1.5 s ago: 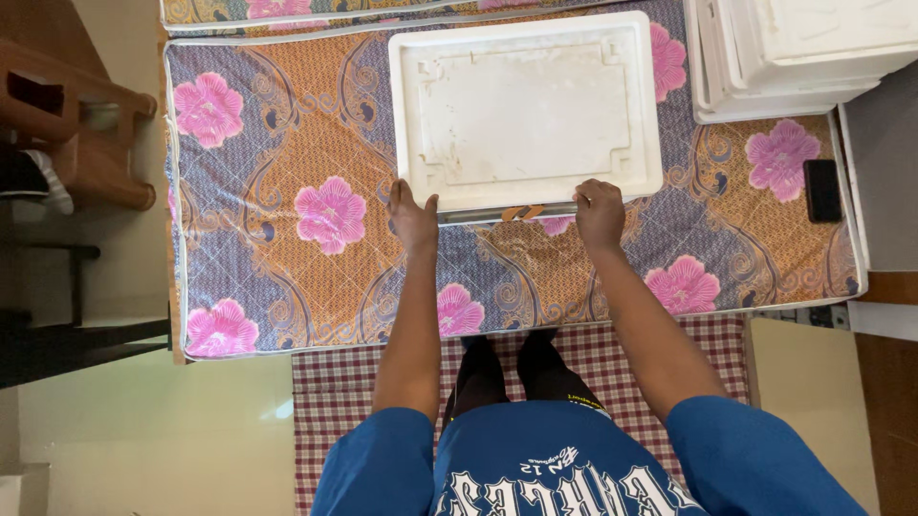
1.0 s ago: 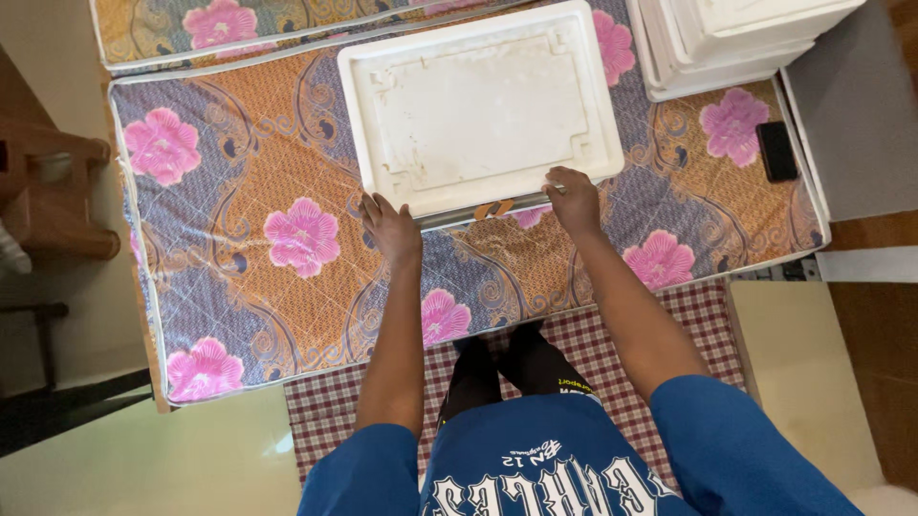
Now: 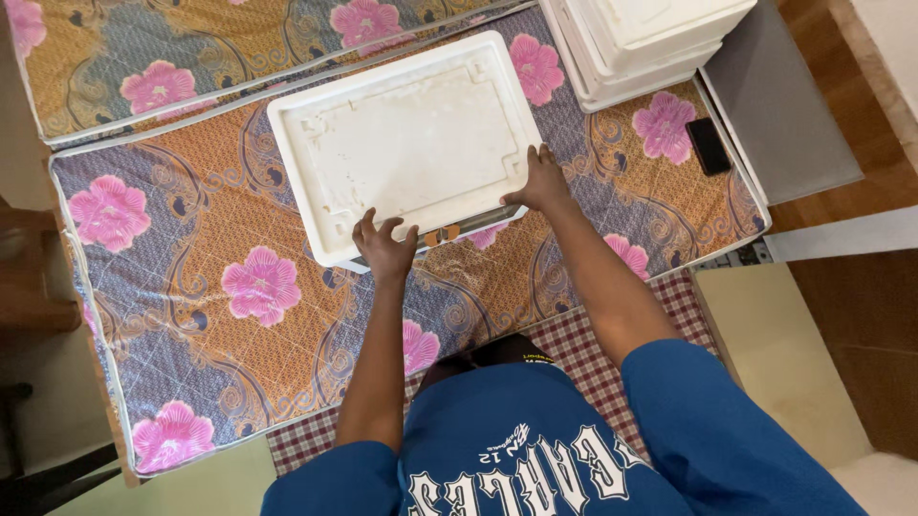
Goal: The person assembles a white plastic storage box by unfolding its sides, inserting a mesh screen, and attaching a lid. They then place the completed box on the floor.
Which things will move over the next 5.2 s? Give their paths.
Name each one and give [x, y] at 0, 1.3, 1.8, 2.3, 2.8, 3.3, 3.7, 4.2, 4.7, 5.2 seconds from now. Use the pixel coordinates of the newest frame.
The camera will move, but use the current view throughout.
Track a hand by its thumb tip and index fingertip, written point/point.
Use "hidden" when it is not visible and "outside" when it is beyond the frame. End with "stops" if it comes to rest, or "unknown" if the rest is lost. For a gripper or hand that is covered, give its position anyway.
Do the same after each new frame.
white plastic storage box with lid: [407, 152] [426, 173] [424, 162] [428, 160] [430, 154] [416, 152] [419, 147] [423, 148] [424, 152] [427, 156]
left hand: [412, 233]/[398, 223] [342, 197]/[300, 181] [336, 173]/[297, 160] [371, 128]/[339, 95] [373, 131]/[341, 96] [334, 149]/[324, 137] [313, 181]/[284, 174] [307, 183]/[308, 186] [306, 186]/[317, 200] [307, 191]/[317, 202]
right hand: [502, 204]/[536, 145] [496, 148]/[531, 114] [491, 117]/[521, 90] [442, 103]/[442, 63] [439, 103]/[439, 63] [477, 97]/[483, 71] [511, 95]/[529, 78] [522, 107]/[526, 112] [525, 100]/[531, 116] [521, 103]/[532, 126]

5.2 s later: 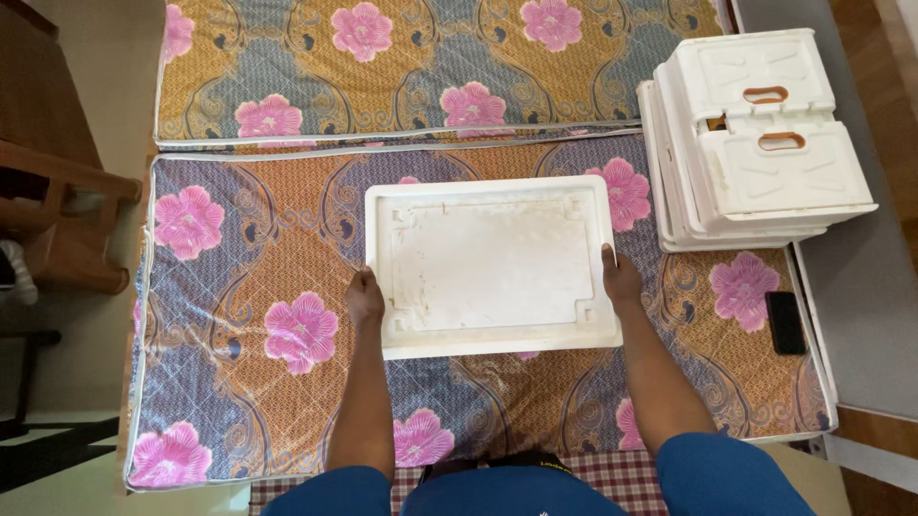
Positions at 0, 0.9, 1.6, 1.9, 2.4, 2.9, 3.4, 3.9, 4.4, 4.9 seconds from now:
white plastic storage box with lid: [493, 267] [502, 276] [534, 326] [564, 365] [646, 469] outside outside outside outside outside
left hand: [368, 269]/[374, 278] [365, 277]/[376, 277] [370, 315]/[378, 293] [393, 328]/[403, 302] [496, 374]/[507, 339] [643, 460]/[657, 427] outside outside outside outside
right hand: [602, 244]/[606, 264] [625, 254]/[621, 261] [696, 315]/[692, 307] [740, 387]/[738, 377] outside outside outside outside outside outside

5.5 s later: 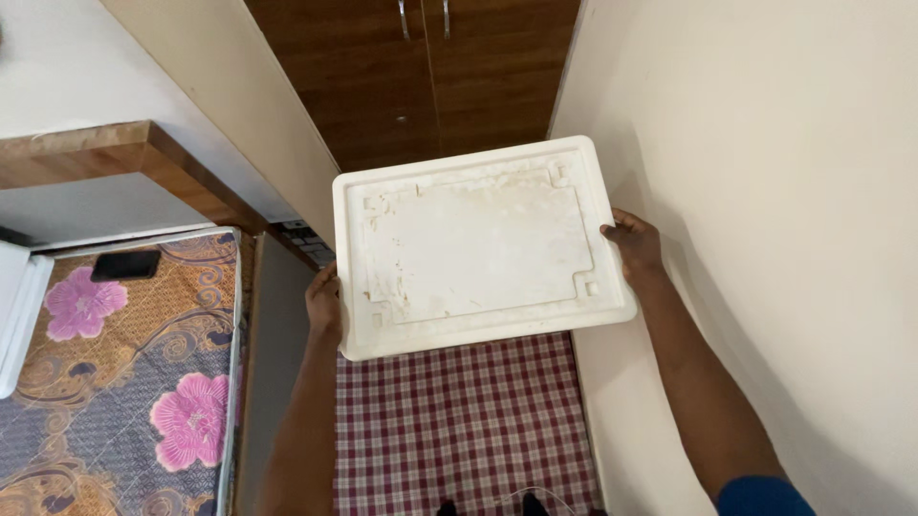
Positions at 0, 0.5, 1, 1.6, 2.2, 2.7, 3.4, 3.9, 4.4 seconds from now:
white plastic storage box with lid: [480, 248] [494, 268] [500, 277] [496, 281] [490, 280] [488, 274] [491, 273] [488, 268] [486, 281]
left hand: [335, 279]/[341, 259] [369, 287]/[373, 273] [387, 283]/[389, 270] [390, 292]/[392, 280] [384, 290]/[384, 282] [392, 290]/[386, 281] [404, 293]/[392, 280] [420, 305]/[400, 289] [425, 312]/[406, 301]
right hand: [602, 227]/[602, 208] [597, 252]/[600, 238] [594, 256]/[597, 243] [585, 258]/[588, 246] [576, 257]/[578, 246] [573, 262]/[583, 244] [577, 285]/[592, 259] [564, 285]/[580, 263] [568, 279]/[579, 265]

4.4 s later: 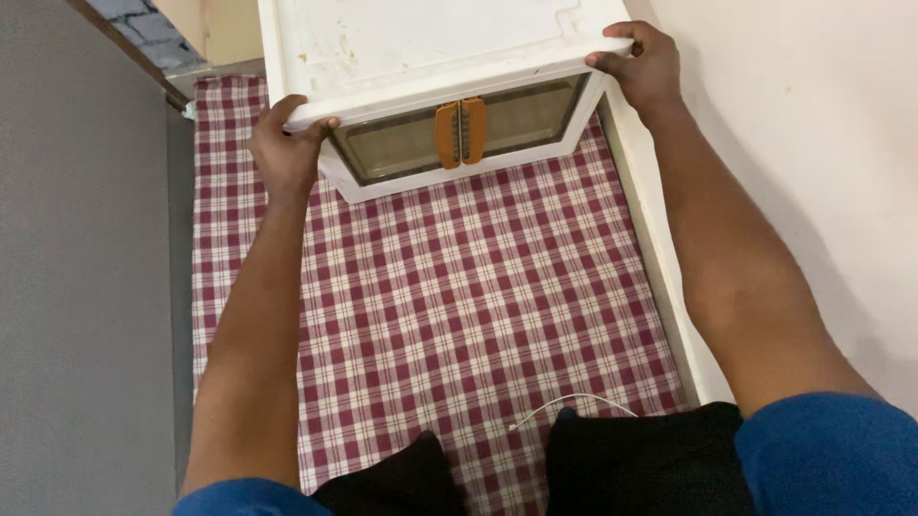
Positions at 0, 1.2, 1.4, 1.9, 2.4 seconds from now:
white plastic storage box with lid: [445, 62] [463, 62] [458, 56] [446, 61] [451, 42]
left hand: [338, 120]/[305, 102] [339, 124]/[308, 111] [339, 125]/[313, 110] [324, 122]/[295, 107] [323, 98]/[299, 83]
right hand: [588, 59]/[607, 34] [610, 64]/[632, 58] [604, 51]/[625, 37] [591, 38]/[612, 30] [592, 35]/[613, 31]

